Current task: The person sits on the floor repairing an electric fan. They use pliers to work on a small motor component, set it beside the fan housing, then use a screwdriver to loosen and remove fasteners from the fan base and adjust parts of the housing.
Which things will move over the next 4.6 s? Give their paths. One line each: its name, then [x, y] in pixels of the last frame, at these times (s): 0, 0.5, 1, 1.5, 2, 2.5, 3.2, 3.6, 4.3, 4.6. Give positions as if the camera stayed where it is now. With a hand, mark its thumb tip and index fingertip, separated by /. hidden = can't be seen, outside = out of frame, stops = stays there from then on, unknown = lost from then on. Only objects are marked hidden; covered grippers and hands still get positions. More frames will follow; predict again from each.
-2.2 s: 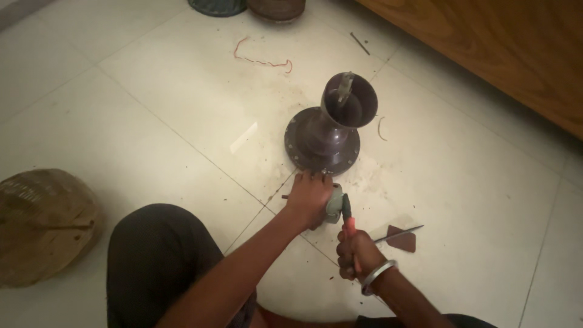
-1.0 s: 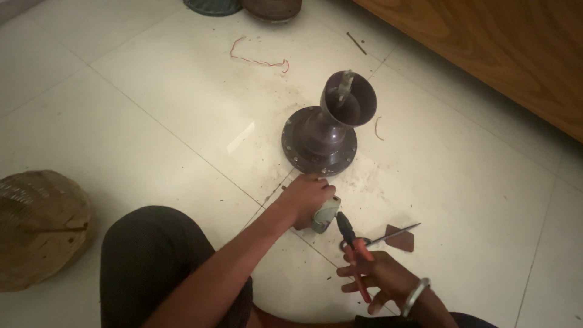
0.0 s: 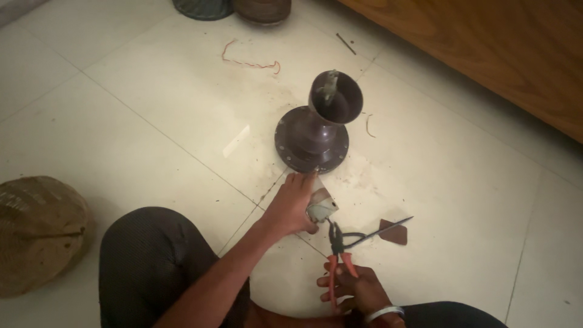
red-handled pliers: [339, 255] [328, 254] [329, 255] [329, 253] [333, 248] [338, 245] [341, 245] [341, 246] [341, 241] [342, 232]
left hand: [316, 233]/[314, 170] [313, 229]/[317, 171] [313, 226]/[313, 172] [311, 227]/[313, 173] [314, 224]/[313, 171] [314, 228]/[314, 169] [313, 229]/[315, 168] [320, 227]/[319, 175] [316, 226]/[310, 176] [315, 220]/[304, 176]
right hand: [337, 263]/[327, 266] [330, 271]/[318, 265] [328, 277]/[319, 265] [330, 274]/[321, 259] [328, 269]/[319, 261] [341, 277]/[332, 253] [342, 244]/[336, 263] [345, 245]/[338, 262] [345, 264]/[349, 252] [341, 243]/[356, 239]

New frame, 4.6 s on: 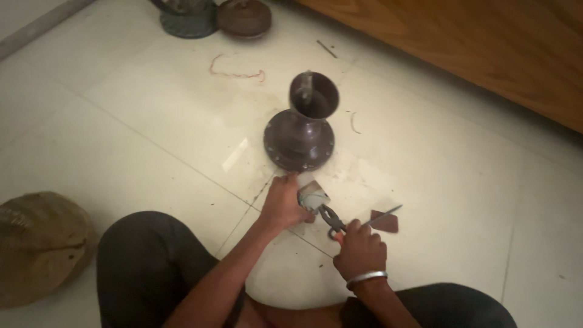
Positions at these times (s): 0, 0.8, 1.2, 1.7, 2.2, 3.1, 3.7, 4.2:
red-handled pliers: [339, 230] [325, 235] [318, 237] [314, 237] [319, 236] [333, 224] [340, 229] [335, 239]
left hand: [311, 219]/[298, 178] [305, 215]/[292, 172] [294, 222]/[286, 172] [294, 219]/[296, 170] [300, 211]/[301, 175] [299, 214]/[296, 191] [311, 215]/[311, 195] [308, 215]/[311, 194]
right hand: [339, 240]/[354, 235] [325, 241]/[322, 247] [323, 230]/[312, 248] [315, 232]/[303, 245] [309, 248]/[315, 244] [335, 231]/[351, 224] [333, 239]/[336, 233] [333, 240]/[327, 252]

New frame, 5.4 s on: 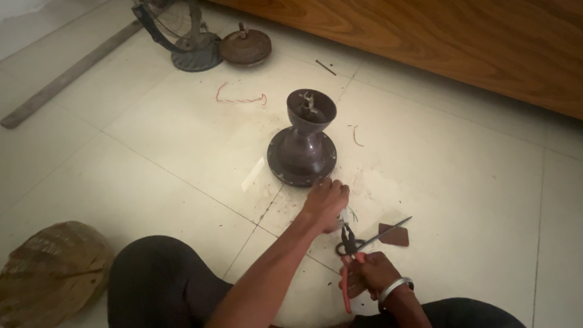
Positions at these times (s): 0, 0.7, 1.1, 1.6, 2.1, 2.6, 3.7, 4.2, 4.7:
red-handled pliers: [351, 254] [344, 250] [337, 256] [341, 254] [341, 255] [342, 255] [341, 247] [338, 247] [331, 246]
small grey cylindrical motor: [339, 211] [333, 204] [329, 203] [329, 204] [328, 205] [328, 205] [328, 202] [327, 202] [323, 201]
left hand: [326, 217]/[340, 191] [323, 226]/[331, 175] [317, 222]/[325, 175] [314, 229]/[325, 178] [311, 230]/[326, 179] [312, 229]/[327, 179] [313, 225]/[329, 177] [312, 223]/[328, 178] [310, 222]/[325, 180]
right hand: [344, 256]/[347, 272] [341, 263]/[332, 248] [338, 258]/[329, 260] [340, 259]/[332, 262] [338, 263]/[331, 265] [336, 259]/[331, 262] [340, 249]/[328, 255] [335, 253]/[324, 251] [328, 275]/[330, 257]

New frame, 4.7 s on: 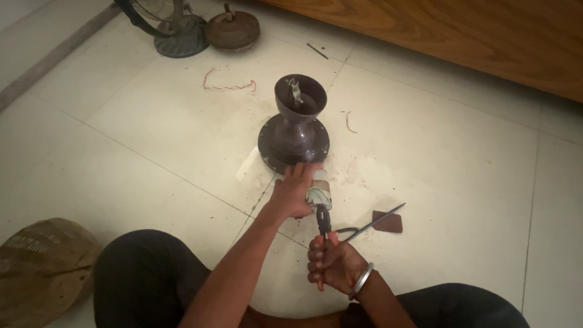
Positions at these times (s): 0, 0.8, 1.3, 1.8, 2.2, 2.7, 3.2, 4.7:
red-handled pliers: [325, 234] [329, 230] [343, 224] [346, 226] [339, 233] [342, 232] [342, 231] [346, 224]
small grey cylindrical motor: [317, 190] [316, 186] [318, 184] [323, 185] [322, 186] [326, 184] stops
left hand: [304, 211]/[318, 169] [308, 206]/[312, 165] [316, 201]/[310, 167] [320, 201]/[313, 167] [317, 199]/[318, 162] [320, 197]/[323, 164] [321, 198]/[325, 164] [326, 197]/[324, 164]
right hand: [322, 263]/[324, 246] [325, 238]/[322, 250] [343, 233]/[354, 232] [353, 245]/[353, 242] [340, 238]/[332, 243] [345, 233]/[332, 239] [337, 239]/[331, 239] [344, 233]/[349, 237]

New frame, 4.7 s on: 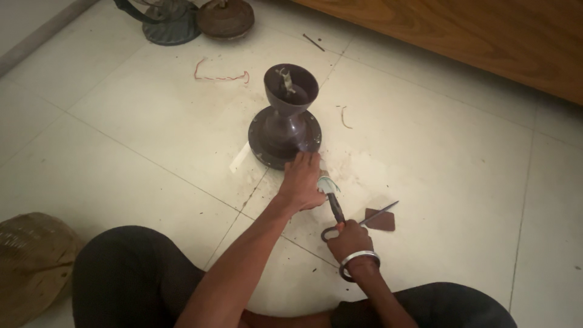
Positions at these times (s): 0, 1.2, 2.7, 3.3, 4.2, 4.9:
red-handled pliers: [339, 220] [370, 216] [345, 187] [349, 185] stops
small grey cylindrical motor: [322, 179] [305, 187] [263, 188] [266, 182] [216, 164] [211, 167]
dark purple fan housing with cup top: [287, 118] [287, 118] [287, 118] [287, 118] [287, 118] [297, 125]
left hand: [320, 193]/[318, 159] [299, 213]/[295, 161] [255, 208]/[247, 164] [277, 202]/[256, 161] [243, 164]/[203, 146] [306, 125]/[288, 117]
right hand: [337, 229]/[342, 233] [354, 224]/[360, 228] [341, 206]/[351, 190] [344, 215]/[352, 202] [347, 217]/[353, 204] [338, 218]/[347, 206]

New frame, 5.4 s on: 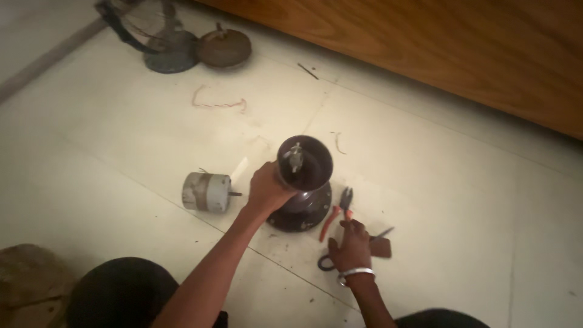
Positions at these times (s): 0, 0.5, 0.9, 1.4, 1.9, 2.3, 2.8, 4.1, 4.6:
dark purple fan housing with cup top: [302, 187] [308, 195] [309, 200] [310, 202] [311, 196] [304, 193] [302, 195] [306, 190] [315, 192]
left hand: [311, 185]/[297, 171] [316, 191]/[302, 175] [316, 196]/[304, 183] [319, 198]/[306, 185] [317, 199]/[311, 182] [316, 199]/[307, 166] [316, 209]/[303, 161] [324, 211]/[314, 176] [331, 205]/[313, 140]
right hand: [332, 241]/[343, 222] [324, 240]/[340, 205] [307, 239]/[327, 206] [308, 237]/[331, 205] [304, 240]/[329, 216] [290, 255]/[295, 235] [302, 241]/[333, 209] [314, 239]/[311, 229] [332, 220]/[342, 203]

